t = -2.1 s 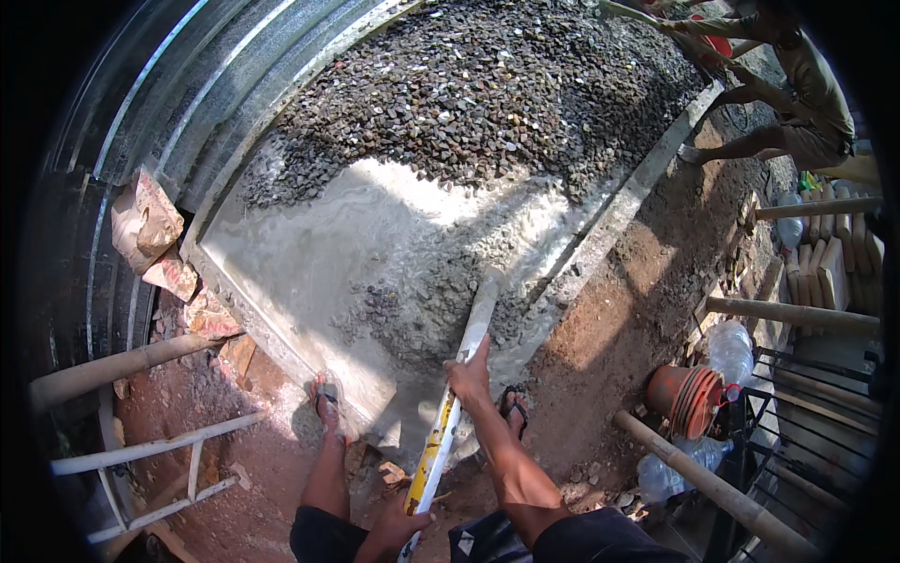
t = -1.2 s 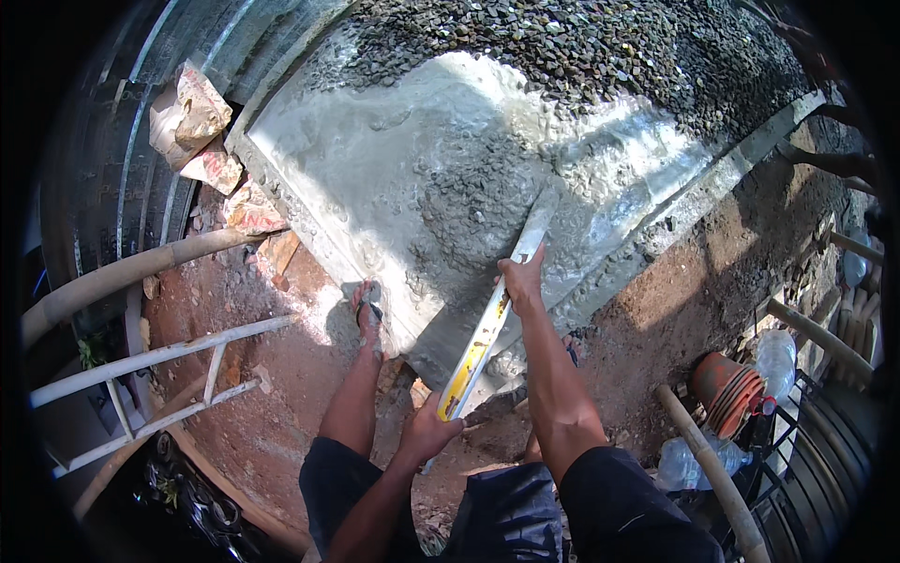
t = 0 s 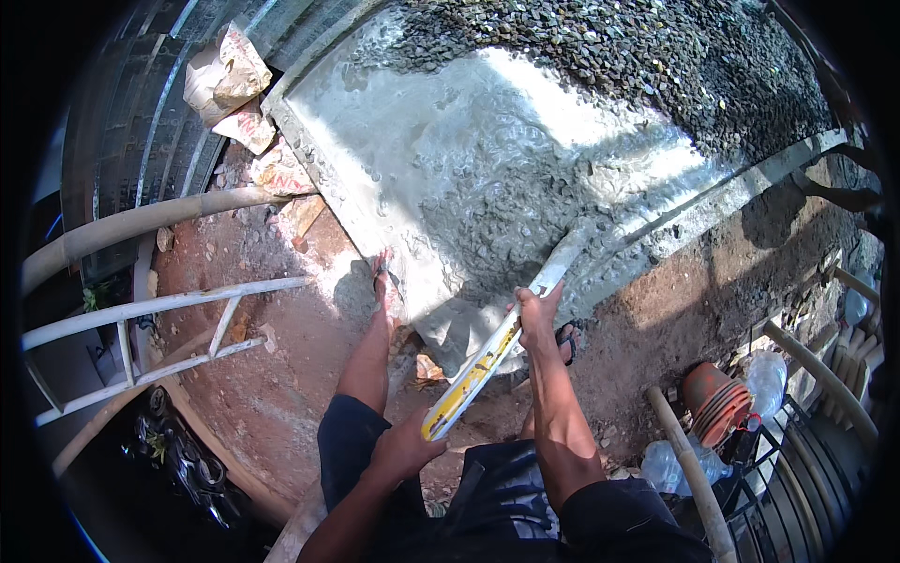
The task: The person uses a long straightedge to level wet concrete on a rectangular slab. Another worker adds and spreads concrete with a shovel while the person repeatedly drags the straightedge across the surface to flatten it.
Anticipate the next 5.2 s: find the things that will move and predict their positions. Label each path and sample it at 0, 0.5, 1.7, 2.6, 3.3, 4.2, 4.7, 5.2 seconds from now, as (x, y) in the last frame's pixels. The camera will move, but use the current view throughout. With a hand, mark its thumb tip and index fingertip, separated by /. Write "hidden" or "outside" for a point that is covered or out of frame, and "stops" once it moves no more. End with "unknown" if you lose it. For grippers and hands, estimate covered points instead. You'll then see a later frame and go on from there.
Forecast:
hoe with white and yellow handle: (509, 331) (466, 359) (507, 330) (497, 228) (519, 333) (508, 264) (447, 266) (466, 252)
left hand: (445, 445)/(427, 418) (422, 490)/(398, 473) (509, 480)/(483, 468) (493, 362)/(474, 337) (510, 469)/(488, 458) (501, 409)/(486, 391) (498, 398)/(486, 394) (466, 268)/(447, 276)
right hand: (519, 290)/(554, 272) (471, 318)/(510, 300) (495, 292)/(526, 245) (487, 170)/(515, 135) (509, 289)/(532, 256) (494, 221)/(524, 179) (426, 223)/(445, 180) (489, 400)/(507, 362)

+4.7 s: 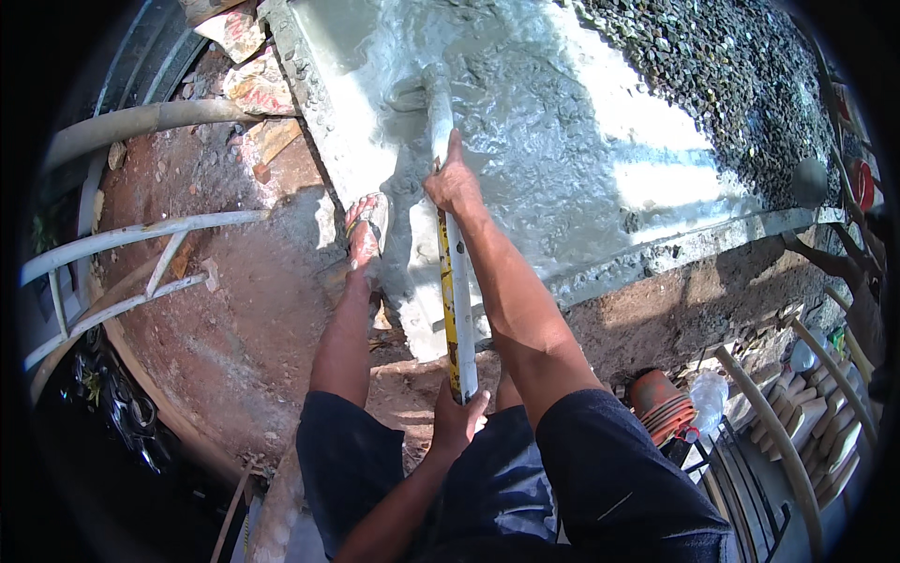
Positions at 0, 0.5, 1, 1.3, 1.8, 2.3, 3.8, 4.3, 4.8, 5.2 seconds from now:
hoe with white and yellow handle: (450, 236) (474, 224) (527, 285) (625, 249) (669, 151) (625, 217) (721, 151) (677, 183) (635, 224) (698, 45)
left hand: (485, 392)/(469, 385) (473, 244)/(441, 244) (522, 260)/(511, 263) (640, 250)/(636, 263) (693, 136)/(677, 119) (647, 232)/(628, 209) (755, 202)/(746, 185) (695, 164)/(681, 157) (655, 229)/(636, 217) (725, 32)/(708, 23)
right hand: (432, 179)/(464, 135) (478, 395)/(497, 354) (593, 430)/(596, 387) (651, 432)/(658, 391) (609, 257)/(607, 257) (538, 378)/(546, 363) (592, 339)/(600, 317) (630, 261)/(626, 260) (553, 437)/(563, 403) (629, 196)/(635, 184)

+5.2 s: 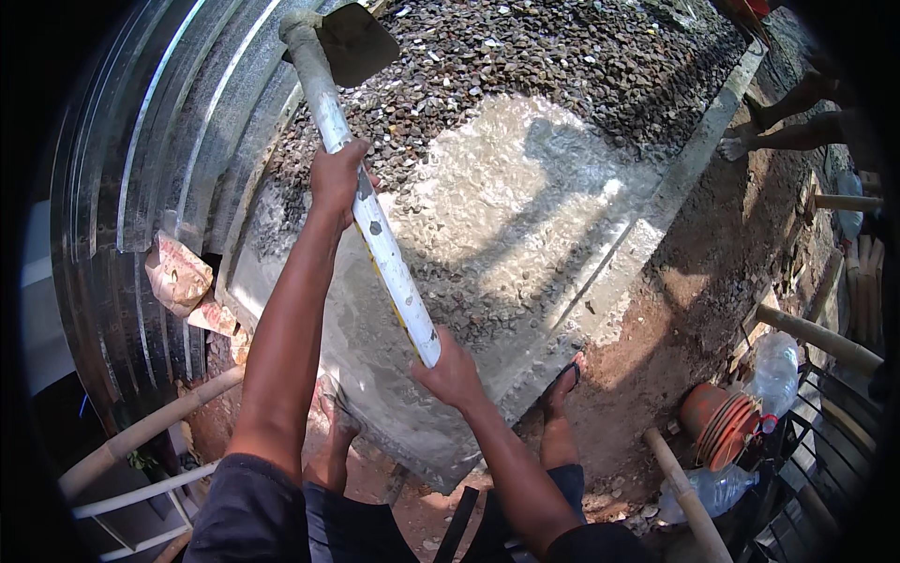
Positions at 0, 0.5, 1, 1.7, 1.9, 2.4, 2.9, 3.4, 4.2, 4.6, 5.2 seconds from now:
hoe with white and yellow handle: (360, 194) (429, 312) (385, 291) (471, 370) (443, 417) (391, 320) (463, 399) (317, 369) (485, 485) (466, 404) (337, 365)
left hand: (366, 141)/(358, 149) (430, 269)/(428, 275) (412, 302)/(398, 296) (481, 323)/(472, 324) (455, 391)/(446, 387) (383, 269)/(379, 274) (464, 361)/(455, 363) (293, 329)/(300, 335) (488, 473)/(487, 476) (464, 381)/(464, 385) (321, 325)/(324, 333)
right hand: (416, 363)/(432, 338) (461, 445)/(476, 425) (464, 480)/(478, 454) (465, 504)/(474, 492) outside/(493, 552) (438, 437)/(443, 421) (522, 536)/(525, 519) (424, 454)/(427, 426) (643, 553)/(647, 527) (556, 520)/(568, 495) (407, 444)/(416, 426)

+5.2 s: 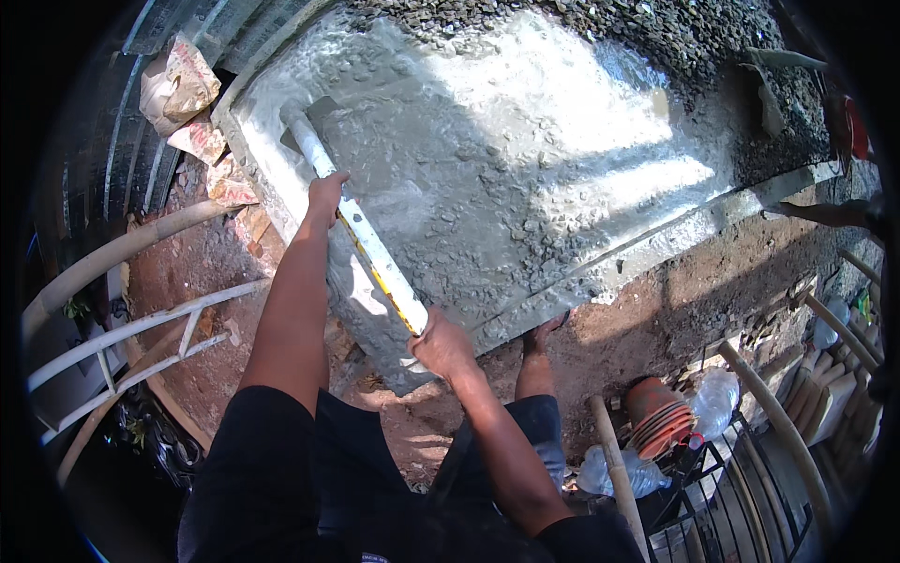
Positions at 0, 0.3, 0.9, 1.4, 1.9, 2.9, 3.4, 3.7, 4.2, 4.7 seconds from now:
hoe with white and yellow handle: (354, 222) (434, 287) (477, 356) (376, 239) (596, 365) (765, 356) (812, 323) (830, 325) (843, 333) (842, 341)
left hand: (347, 172)/(341, 182) (432, 252)/(421, 252) (480, 331)/(475, 335) (375, 198)/(368, 199) (603, 327)/(585, 313) (743, 297)/(728, 299) (794, 272)/(780, 273) (810, 277)/(798, 282) (818, 278)/(808, 279) (808, 282)/(801, 287)
right hand: (416, 336)/(429, 318) (493, 427)/(502, 405) (548, 486)/(563, 467) (474, 405)/(486, 381) (617, 506)/(631, 481) (783, 460)/(792, 432) (838, 404)/(839, 379) (859, 391)/(861, 364) (875, 394)/(877, 372) unknown

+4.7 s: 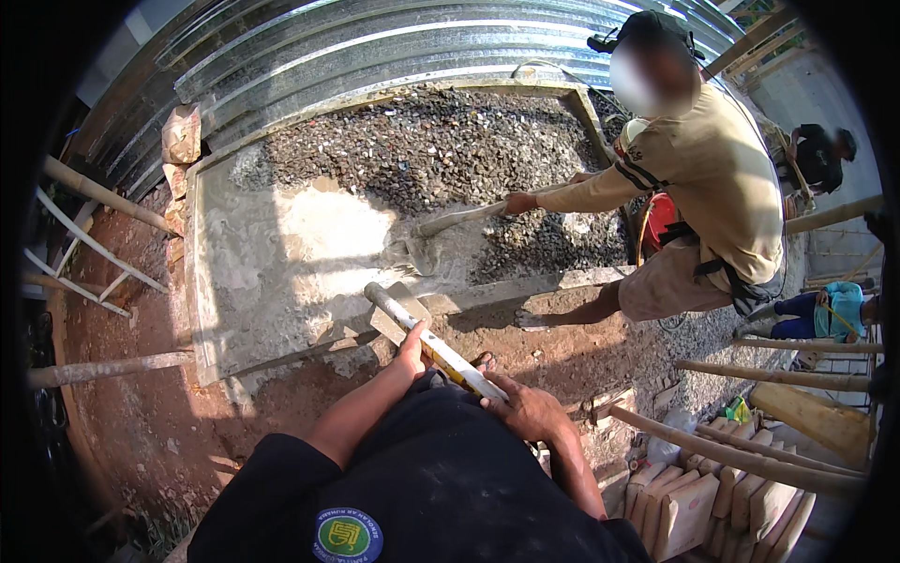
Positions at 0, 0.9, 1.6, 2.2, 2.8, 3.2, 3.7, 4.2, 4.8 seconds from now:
hoe with white and yellow handle: (436, 348) (395, 344) (436, 343) (512, 320) (582, 266) (549, 258) (487, 272) (393, 284) (529, 271)
left hand: (422, 318)/(432, 330) (413, 349)/(412, 338) (411, 380)/(406, 338) (462, 382)/(444, 372) (526, 296)/(522, 284) (496, 279)/(491, 272) (417, 297)/(416, 285) (324, 332)/(319, 320) (463, 305)/(459, 296)
right hand: (486, 400)/(492, 375) (471, 334)/(465, 336) (449, 314)/(463, 318) (515, 298)/(514, 302) (595, 253)/(595, 259) (570, 248)/(569, 252) (511, 261)/(509, 266) (410, 268)/(412, 271) (552, 254)/(552, 262)

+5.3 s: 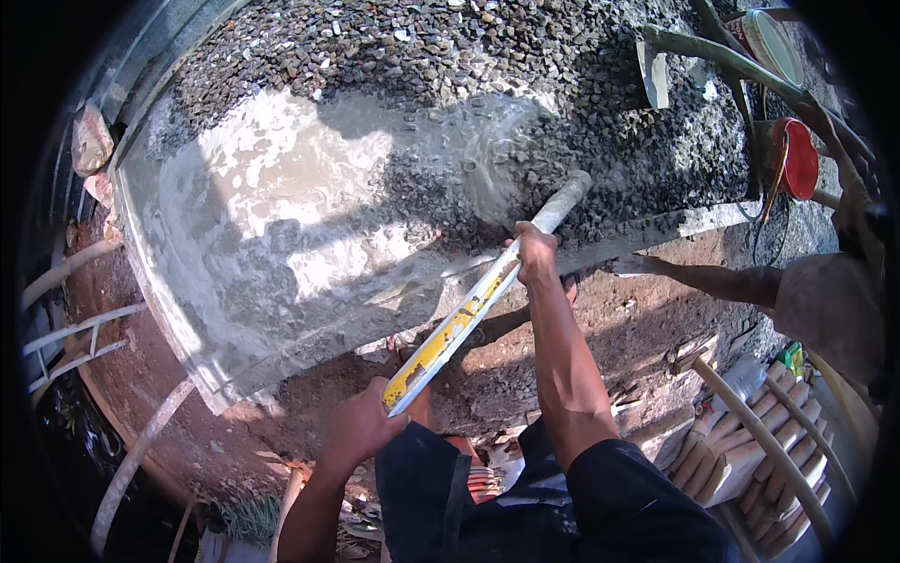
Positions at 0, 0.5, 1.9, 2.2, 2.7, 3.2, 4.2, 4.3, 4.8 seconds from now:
hoe with white and yellow handle: (492, 281) (544, 281) (287, 371) (348, 303) (608, 244) (459, 291) (314, 308) (346, 296) (590, 232)
left hand: (406, 420)/(383, 393) (407, 437)/(391, 408) (242, 534)/(223, 528) (249, 435)/(232, 425) (497, 345)/(483, 322) (369, 403)/(349, 380) (231, 430)/(216, 413) (257, 414)/(243, 396) (464, 333)/(449, 313)
right hand: (517, 224)/(520, 231) (557, 233)/(568, 234) (277, 345)/(292, 342) (362, 265)/(365, 267) (637, 196)/(635, 201) (498, 229)/(498, 237) (339, 262)/(341, 264) (373, 247)/(377, 247) (624, 182)/(622, 188)

